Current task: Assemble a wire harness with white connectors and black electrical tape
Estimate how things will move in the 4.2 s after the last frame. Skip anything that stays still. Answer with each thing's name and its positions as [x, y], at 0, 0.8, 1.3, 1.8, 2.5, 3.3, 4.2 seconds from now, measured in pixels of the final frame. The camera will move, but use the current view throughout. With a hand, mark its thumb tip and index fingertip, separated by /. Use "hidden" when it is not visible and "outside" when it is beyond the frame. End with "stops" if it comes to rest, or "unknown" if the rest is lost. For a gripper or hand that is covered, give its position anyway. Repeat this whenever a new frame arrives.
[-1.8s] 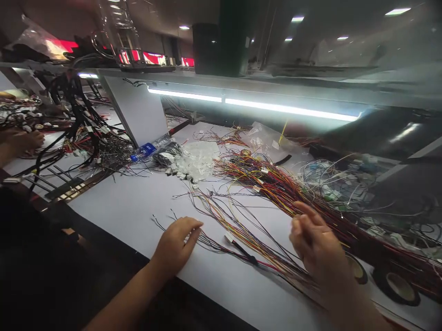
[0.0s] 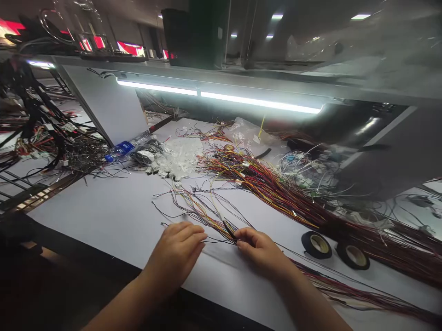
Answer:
multicolored wire harness: [233, 235] [235, 252] [234, 250] [233, 246] [235, 245] [224, 235] [211, 231]
left hand: [199, 244]/[207, 239] [208, 247]/[205, 240] [201, 240]/[200, 245] [188, 236]/[186, 240] [211, 226]/[209, 230] [198, 206]/[202, 210] [169, 184]/[174, 181]
right hand: [237, 243]/[233, 240] [232, 253]/[229, 266] [247, 224]/[245, 232] [238, 242]/[237, 244] [236, 233]/[237, 240] [222, 212]/[221, 224] [201, 203]/[202, 210]

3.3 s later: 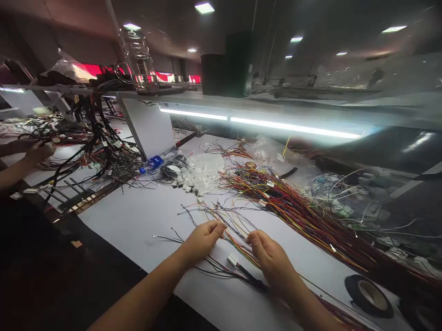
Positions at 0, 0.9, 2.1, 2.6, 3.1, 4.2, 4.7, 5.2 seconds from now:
multicolored wire harness: [252, 262] [236, 254] [238, 250] stops
clear plastic bag: [201, 174] [201, 174] [168, 162] [161, 164] [161, 164] hidden [167, 171] [181, 184]
left hand: [224, 225]/[228, 229] [196, 198]/[199, 195] [161, 175]/[161, 176] [155, 174]/[158, 176] [155, 173]/[152, 168] unknown
right hand: [250, 235]/[248, 248] [226, 222]/[226, 228] [225, 226]/[223, 229] stops

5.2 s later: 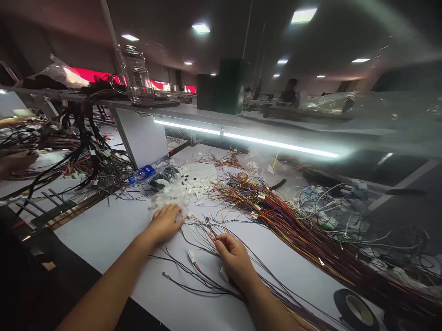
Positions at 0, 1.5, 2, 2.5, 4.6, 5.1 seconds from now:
multicolored wire harness: [231, 270] [225, 263] [252, 258] [254, 268] [262, 290] [255, 293]
left hand: [181, 218]/[181, 211] [220, 235]/[226, 233] unknown
right hand: [216, 242]/[214, 245] [224, 242]/[220, 243] [221, 240]/[220, 239] [219, 239]/[217, 237] outside/[241, 327] outside

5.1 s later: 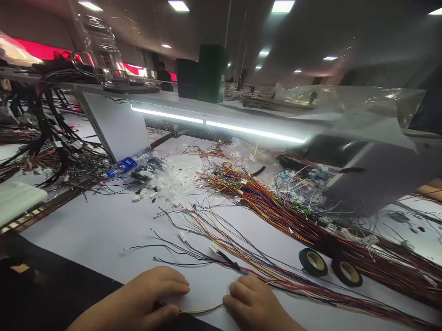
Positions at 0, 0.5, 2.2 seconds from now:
multicolored wire harness: [238, 262] [235, 255] [215, 250]
right hand: [230, 302]/[227, 303] [230, 265]/[222, 261] unknown

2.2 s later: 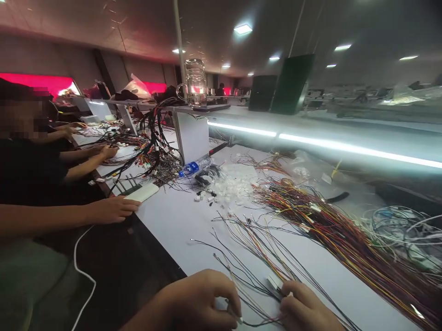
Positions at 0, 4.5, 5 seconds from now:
multicolored wire harness: [287, 280] hidden [310, 297]

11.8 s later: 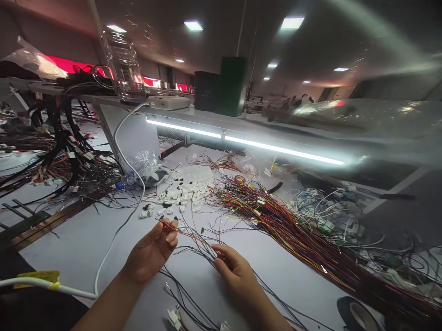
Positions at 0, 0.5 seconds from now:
left hand: [164, 226]/[165, 225] [171, 244]/[173, 214]

